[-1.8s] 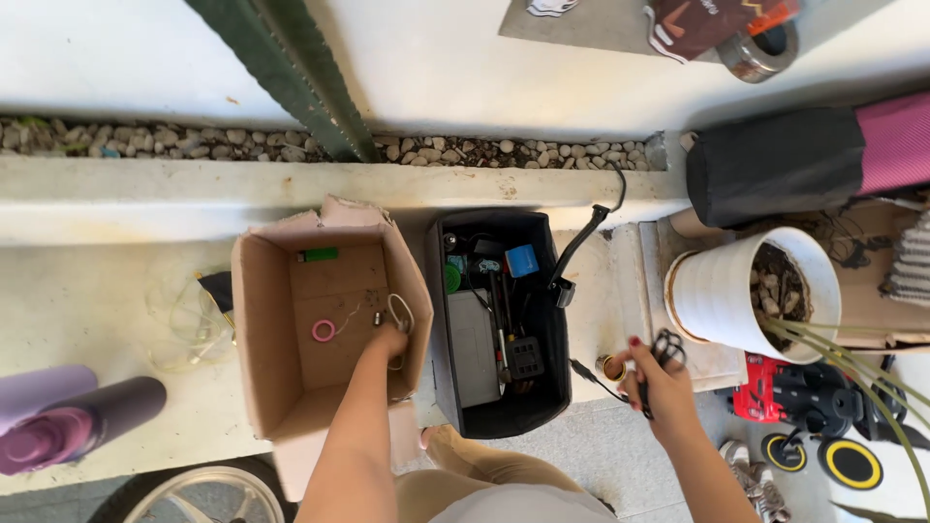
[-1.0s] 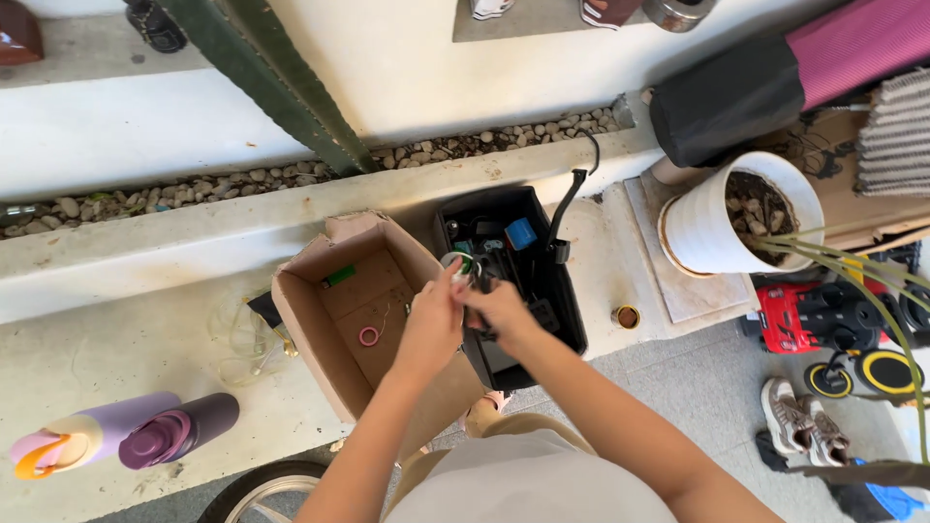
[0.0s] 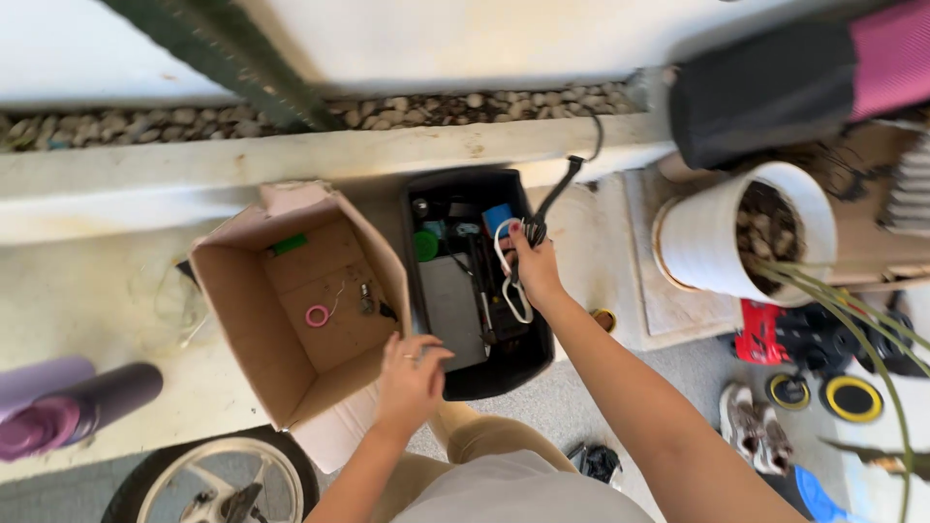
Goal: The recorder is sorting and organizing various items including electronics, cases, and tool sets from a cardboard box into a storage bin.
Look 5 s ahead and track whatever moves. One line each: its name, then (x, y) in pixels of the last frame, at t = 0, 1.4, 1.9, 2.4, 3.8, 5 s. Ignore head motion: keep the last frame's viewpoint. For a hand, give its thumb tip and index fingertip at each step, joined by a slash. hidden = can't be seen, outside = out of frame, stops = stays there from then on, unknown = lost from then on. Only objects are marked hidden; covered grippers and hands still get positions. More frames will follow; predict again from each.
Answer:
black cable: (532, 235) (487, 270) (471, 282) (488, 274) (488, 274) hidden
white cable: (510, 270) (495, 250) (495, 257) (495, 257) (495, 257) hidden
loose silver socket: (366, 304) hidden (395, 275) (496, 307) (531, 342) hidden
gray socket set case: (452, 309) (452, 309) (452, 309) (452, 309) (461, 306) (527, 304)
left hand: (436, 370)/(441, 357) (366, 298)/(360, 287) (390, 285)/(392, 256) (495, 324)/(486, 299) (467, 326)/(422, 322) (510, 335)/(492, 293)
right hand: (516, 223)/(506, 236) (502, 294)/(493, 258) (486, 305)/(472, 277) (503, 310)/(495, 297) (530, 344)/(523, 341) (564, 290)/(523, 281)

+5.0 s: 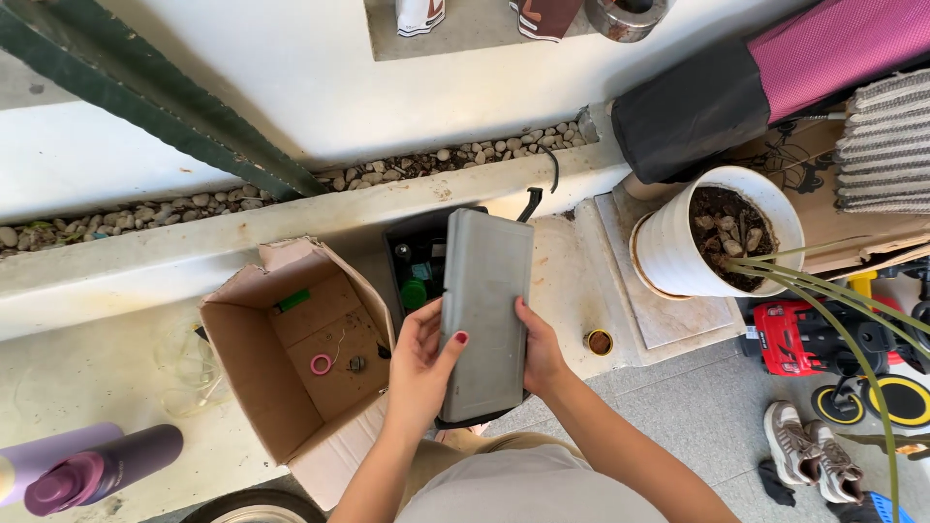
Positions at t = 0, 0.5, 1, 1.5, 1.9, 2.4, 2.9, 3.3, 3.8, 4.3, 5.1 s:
gray socket set case: (485, 314) (502, 304) (502, 302) (493, 292) (479, 292) (476, 288) (494, 280) (474, 284) (411, 272) (405, 276) (450, 237)
left hand: (461, 334)/(446, 303) (464, 321)/(474, 304) (528, 339)/(433, 270) (521, 326)/(425, 261) (512, 313)/(416, 260) (508, 313)/(409, 255) (466, 304)/(446, 258) (456, 310)/(450, 285) (408, 294)/(412, 281) (408, 293)/(408, 280) (446, 257)/(424, 237)
right hand: (519, 300)/(487, 299) (549, 282)/(498, 289) (548, 288)/(504, 289) (537, 284)/(507, 283) (542, 262)/(492, 271) (539, 260)/(487, 275) (535, 266)/(494, 270) (533, 262)/(490, 269) (584, 255)/(558, 244) (584, 250)/(549, 257) (519, 360)/(505, 252)

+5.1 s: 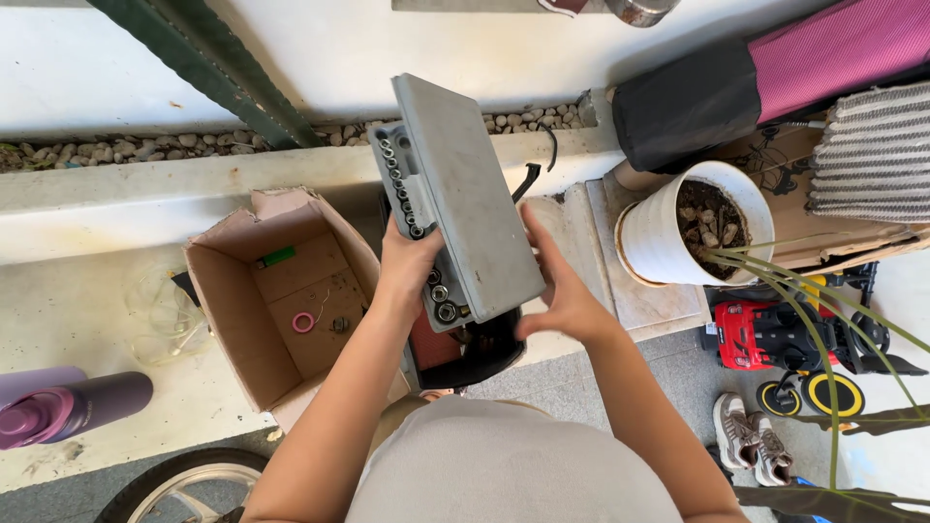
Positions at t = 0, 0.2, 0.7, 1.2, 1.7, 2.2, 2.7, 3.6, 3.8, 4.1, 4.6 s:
gray socket set case: (459, 200) (453, 192) (445, 195) (501, 244) (510, 286) (574, 282) (525, 284) (535, 288) stops
red socket set case: (433, 346) (433, 346) (433, 346) (433, 346) (433, 346) (426, 318) (425, 312) (440, 315) (441, 310) (445, 299) (405, 318)
left hand: (454, 221)/(430, 201) (452, 209)/(424, 193) (359, 198)/(412, 181) (445, 231)/(472, 234) (446, 279)/(475, 289) (436, 329)/(406, 338) (436, 324)/(395, 334) (450, 327)/(419, 326) (443, 317)/(411, 315) (430, 303)/(398, 301) (399, 301)/(330, 240)
right hand: (527, 323)/(514, 220) (500, 305)/(527, 222) (514, 286)/(526, 227) (543, 259)/(518, 252) (540, 291)/(518, 295) (586, 285)/(584, 293) (537, 289)/(538, 295) (545, 314)/(548, 295) (544, 320)/(548, 300) (506, 305)/(496, 293) (482, 276)/(371, 266)

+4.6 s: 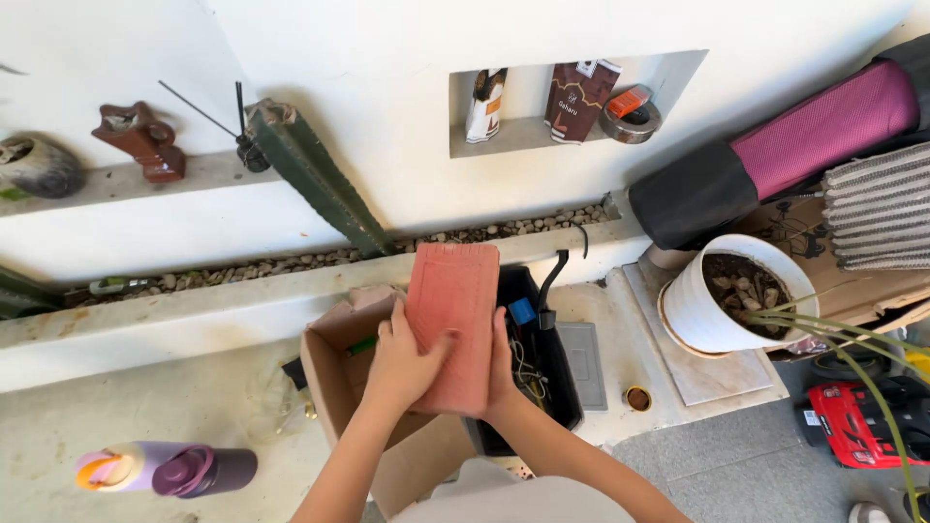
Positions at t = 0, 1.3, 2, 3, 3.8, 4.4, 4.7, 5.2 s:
red socket set case: (452, 327) (372, 328) (326, 344) (376, 339) (380, 351) (365, 362) (363, 348) (369, 333)
small silver bit socket: hidden (402, 364) (402, 364) (402, 364) (343, 384) (338, 394) (333, 380) (333, 380)
left hand: (451, 332)/(406, 297) (324, 349)/(353, 320) (267, 331)/(314, 297) (276, 373)/(311, 345) (270, 374)/(305, 344) (269, 376)/(307, 346) (282, 377)/(319, 348) (297, 376)/(333, 350)
right hand: (504, 309)/(432, 309) (478, 298)/(425, 298) (493, 300)/(438, 293) (509, 319)/(518, 285) (369, 392)/(364, 380) (372, 406)/(360, 399) (392, 393)/(372, 386) (417, 410)/(412, 408)

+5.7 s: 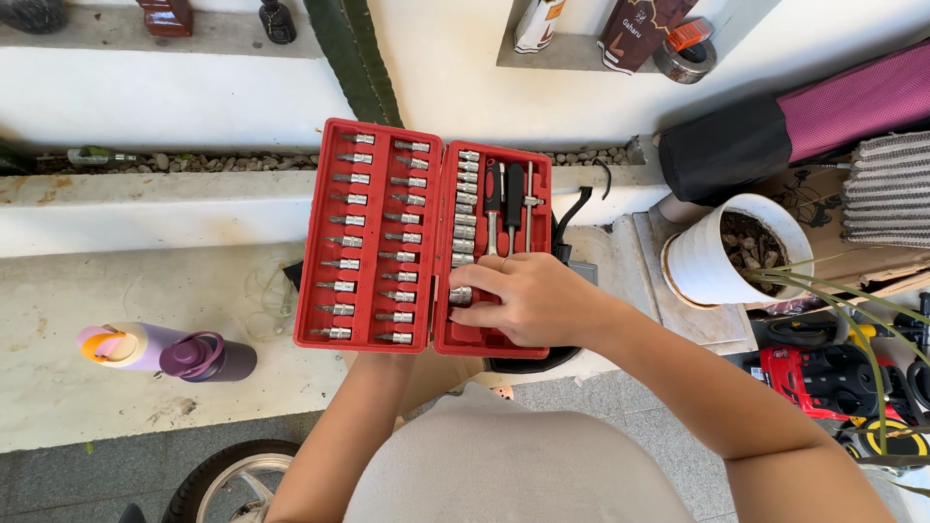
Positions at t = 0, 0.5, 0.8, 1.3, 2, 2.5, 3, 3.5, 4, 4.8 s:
loose silver socket: hidden hidden hidden hidden hidden hidden hidden hidden (498, 254) (518, 274)
red socket set case: (429, 241) (431, 238) (424, 244) (428, 247) (422, 241) (426, 247) (427, 247) (432, 245) (425, 260) (419, 251)
left hand: (333, 276)/(371, 255) (335, 270)/(375, 250) (336, 263)/(376, 243) (341, 258)/(381, 240) (337, 266)/(377, 247) (336, 266)/(376, 248) (336, 277)/(378, 259) (341, 287)/(383, 269) (345, 291)/(385, 273) (343, 297)/(385, 280)
right hand: (481, 316)/(471, 321) (486, 310)/(466, 315) (487, 309)/(454, 315) (472, 315)/(458, 316) (485, 312)/(460, 315) (471, 323)/(456, 319) (486, 317)/(472, 311) (482, 321)/(461, 318) (516, 268)/(502, 257) (522, 290)/(525, 261)

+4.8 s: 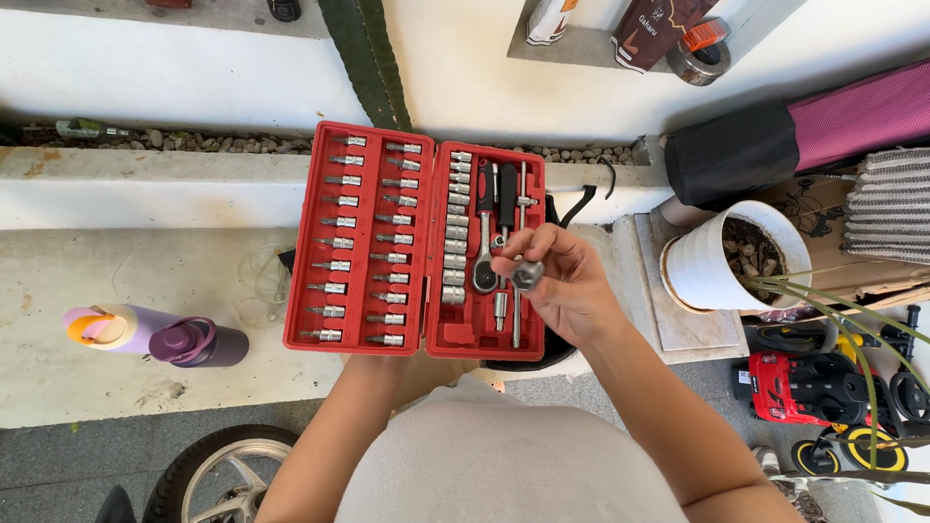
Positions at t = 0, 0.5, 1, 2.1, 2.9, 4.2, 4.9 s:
loose silver socket: (525, 275) (460, 295) (456, 304) (579, 197) hidden hidden hidden
red socket set case: (420, 244) (418, 236) (418, 234) (405, 238) (412, 236) (399, 246) (417, 243)
left hand: (340, 289)/(384, 272) (338, 295)/(380, 278) (337, 281)/(379, 265) (349, 273)/(394, 261) (364, 291)/(408, 282) (375, 287)/(421, 280) (372, 304)/(417, 296)
right hand: (528, 291)/(532, 261) (469, 311)/(472, 303) (469, 326)/(458, 313) (585, 207)/(593, 202) (502, 280)/(498, 273) (491, 321)/(506, 293) (499, 287)/(492, 284)

